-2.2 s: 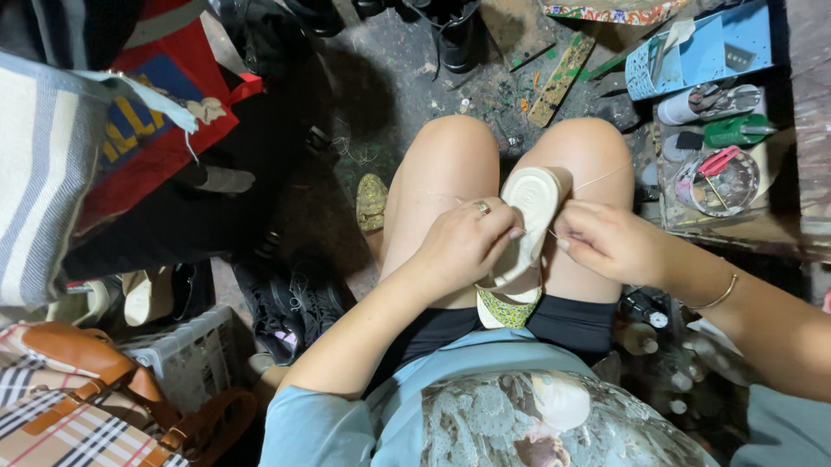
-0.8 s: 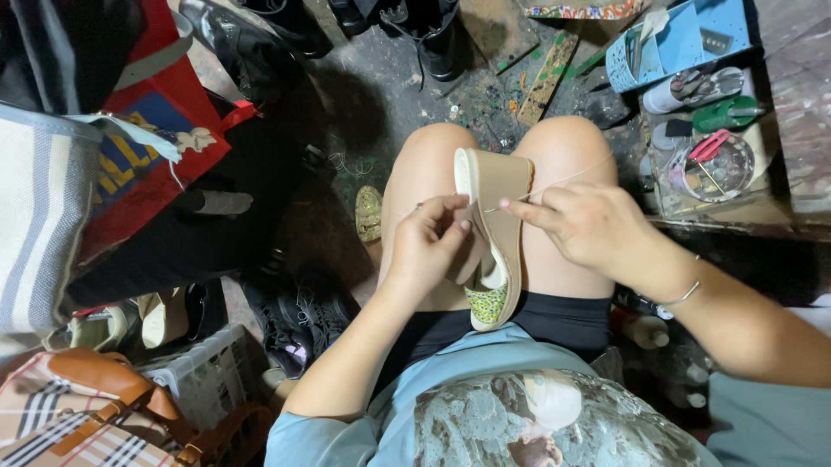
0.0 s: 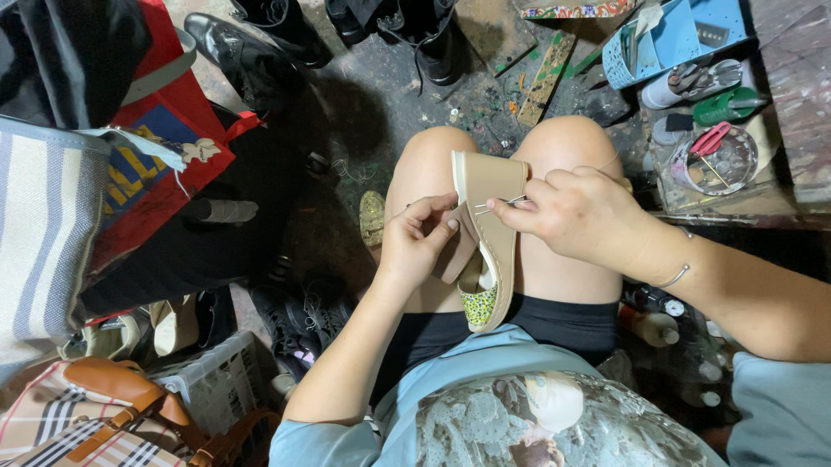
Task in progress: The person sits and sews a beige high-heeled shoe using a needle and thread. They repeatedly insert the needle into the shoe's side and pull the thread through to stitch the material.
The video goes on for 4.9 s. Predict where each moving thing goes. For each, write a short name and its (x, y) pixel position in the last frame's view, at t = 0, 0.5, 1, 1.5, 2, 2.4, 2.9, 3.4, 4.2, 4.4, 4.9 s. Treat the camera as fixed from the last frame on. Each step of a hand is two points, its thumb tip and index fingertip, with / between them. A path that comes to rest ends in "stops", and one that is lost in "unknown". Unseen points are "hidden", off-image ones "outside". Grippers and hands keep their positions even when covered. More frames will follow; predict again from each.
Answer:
wooden-handled stitching awl: (561, 193) (552, 196) (535, 203) (544, 199) (545, 202) (547, 205) (546, 205) (543, 204) (541, 214) (544, 215) (565, 210)
white sewing thread: (480, 210) (472, 214) (465, 217) (458, 220) (455, 211) (420, 218) (454, 214) (449, 218) (460, 216) (465, 213) (480, 211)
left hand: (456, 224)/(456, 199) (457, 224)/(460, 200) (457, 225)/(461, 202) (454, 230)/(451, 224) (446, 227)/(444, 211) (369, 224)/(362, 220) (448, 228)/(445, 216) (434, 205)/(439, 212) (460, 216)/(459, 209) (458, 217)/(457, 208) (471, 221)/(472, 191)
right hand: (528, 209)/(492, 207) (500, 215)/(487, 208) (484, 215)/(488, 216) (488, 219)/(503, 207) (486, 220)/(504, 216) (488, 219)/(507, 215) (496, 217)/(496, 221) (491, 217)/(498, 216) (499, 222)/(495, 216) (505, 222)/(499, 214) (506, 221)/(499, 217)

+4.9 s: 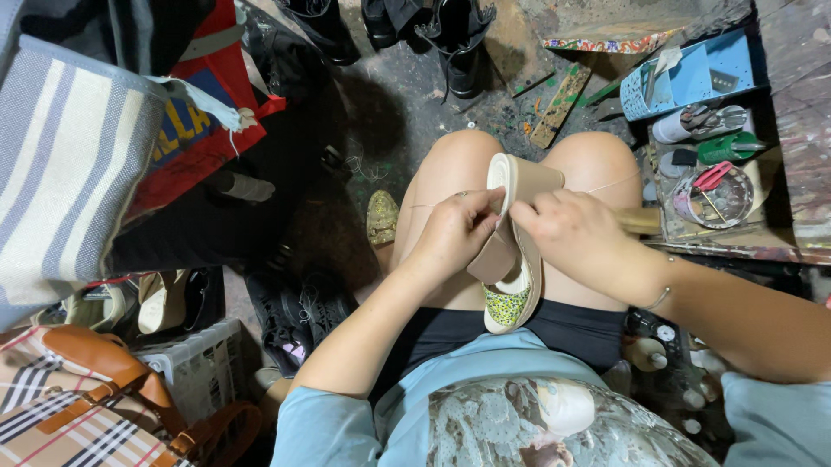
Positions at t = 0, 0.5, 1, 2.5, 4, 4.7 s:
wooden-handled stitching awl: (595, 218) (617, 207) (652, 210) hidden (588, 222) (760, 130)
white sewing thread: (507, 212) (522, 211) (538, 209) (530, 208) (517, 218) (581, 159)
left hand: (499, 221)/(504, 192) (500, 218)/(505, 193) (502, 216)/(502, 202) (479, 222)/(500, 193) (475, 224)/(496, 191) (481, 219)/(489, 209)
right hand: (535, 223)/(529, 219) (552, 220)/(540, 217) (583, 215)/(581, 215) (530, 208)/(528, 202) (531, 226)/(523, 210) (675, 109)/(682, 102)

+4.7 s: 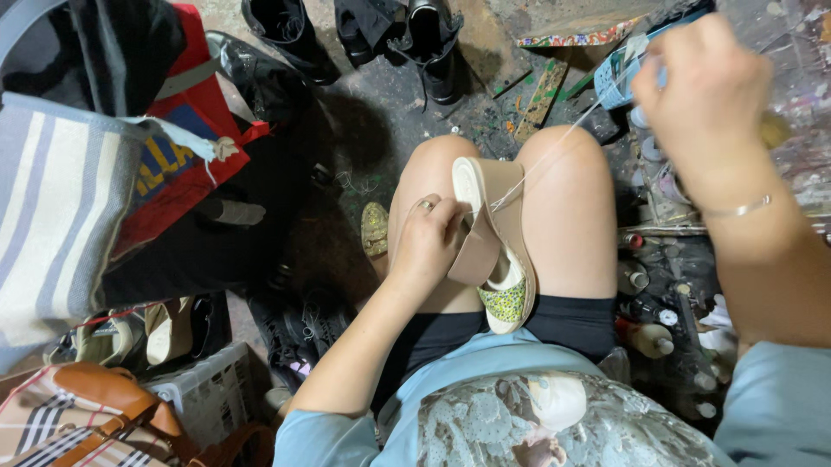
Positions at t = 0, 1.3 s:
wooden-handled stitching awl: (722, 104) (572, 206)
white sewing thread: (551, 150) (447, 194)
left hand: (459, 220)/(465, 209) (397, 136)/(398, 149)
right hand: (636, 91)/(642, 84) (508, 208)/(516, 209)

